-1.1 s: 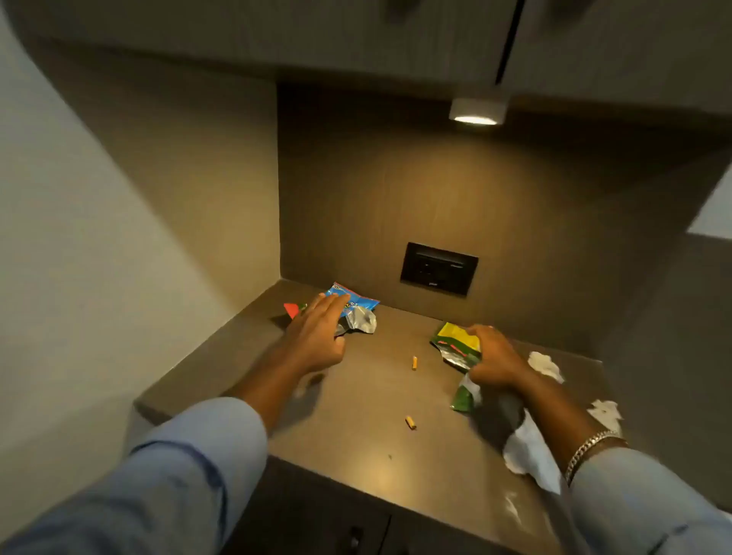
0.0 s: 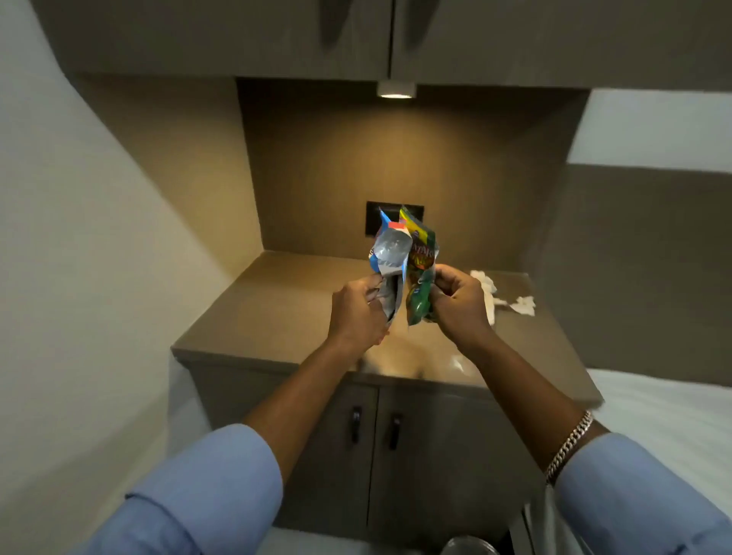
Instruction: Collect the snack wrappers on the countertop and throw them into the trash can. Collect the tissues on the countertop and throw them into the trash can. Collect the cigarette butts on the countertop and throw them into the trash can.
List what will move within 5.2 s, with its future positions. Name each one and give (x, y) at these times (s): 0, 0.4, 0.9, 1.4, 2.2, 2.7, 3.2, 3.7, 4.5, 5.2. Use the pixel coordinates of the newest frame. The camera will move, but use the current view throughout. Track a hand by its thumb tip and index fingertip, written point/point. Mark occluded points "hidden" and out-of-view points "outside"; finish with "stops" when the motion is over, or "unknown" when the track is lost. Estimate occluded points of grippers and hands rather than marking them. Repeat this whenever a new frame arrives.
blue and silver snack wrappers: (390, 259) (481, 432) (480, 551) outside stops
yellow and green snack wrappers: (420, 261) (498, 420) outside outside stops
crumpled white tissues: (486, 298) (486, 298) hidden hidden (481, 304) (469, 304) (504, 518) outside hidden hidden
orange cigarette butt: (382, 330) (382, 330) (382, 330) (382, 330) (382, 330) (382, 330) (382, 330) (382, 328) (382, 326) (442, 349)
orange cigarette butt: (381, 293) (381, 293) (381, 293) (381, 293) (381, 293) (381, 293) (381, 293) (381, 293) (381, 293) (465, 348)
left hand: (375, 303)/(390, 285) (468, 476)/(485, 452) outside outside/(470, 541) (483, 326)/(478, 301) (475, 308)/(474, 299) (507, 536)/(505, 511) outside/(478, 551) (386, 326)/(389, 319) (439, 354)/(445, 357)
right hand: (424, 283)/(411, 275) (500, 463)/(492, 447) outside outside/(506, 552) (501, 307)/(501, 264) (474, 303)/(469, 296) (514, 525)/(508, 503) outside (397, 295)/(392, 289) (469, 346)/(464, 336)

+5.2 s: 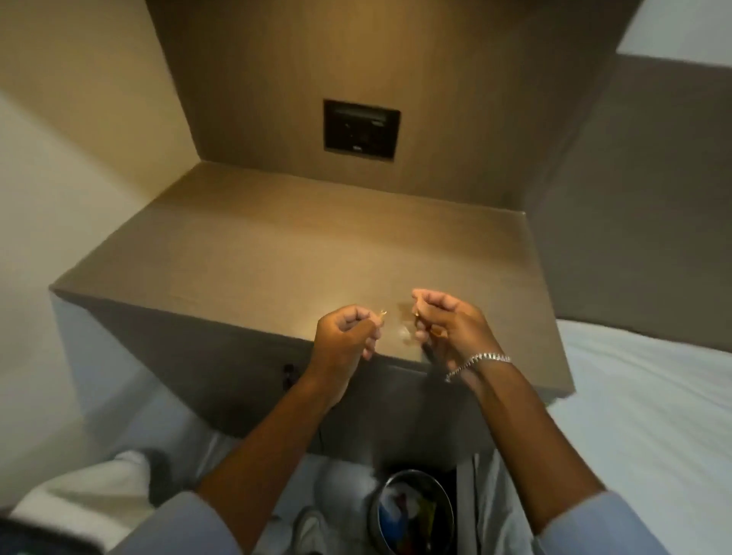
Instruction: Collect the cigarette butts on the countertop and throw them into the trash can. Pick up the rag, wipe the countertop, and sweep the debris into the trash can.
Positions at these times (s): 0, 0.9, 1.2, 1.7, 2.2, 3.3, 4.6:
green rag: hidden outside outside outside (307, 518) (547, 321) (430, 530)
round metal trash can: (413, 515) (413, 515) (413, 515) (413, 515) (413, 515) (421, 505) (437, 515)
left hand: (375, 323)/(380, 328) outside/(279, 550) outside outside (283, 509)/(289, 516) (377, 516)/(372, 478) (404, 531)/(400, 506)
right hand: (415, 314)/(410, 302) (362, 545)/(359, 526) outside outside outside/(320, 489) (566, 370)/(559, 303) outside/(427, 514)

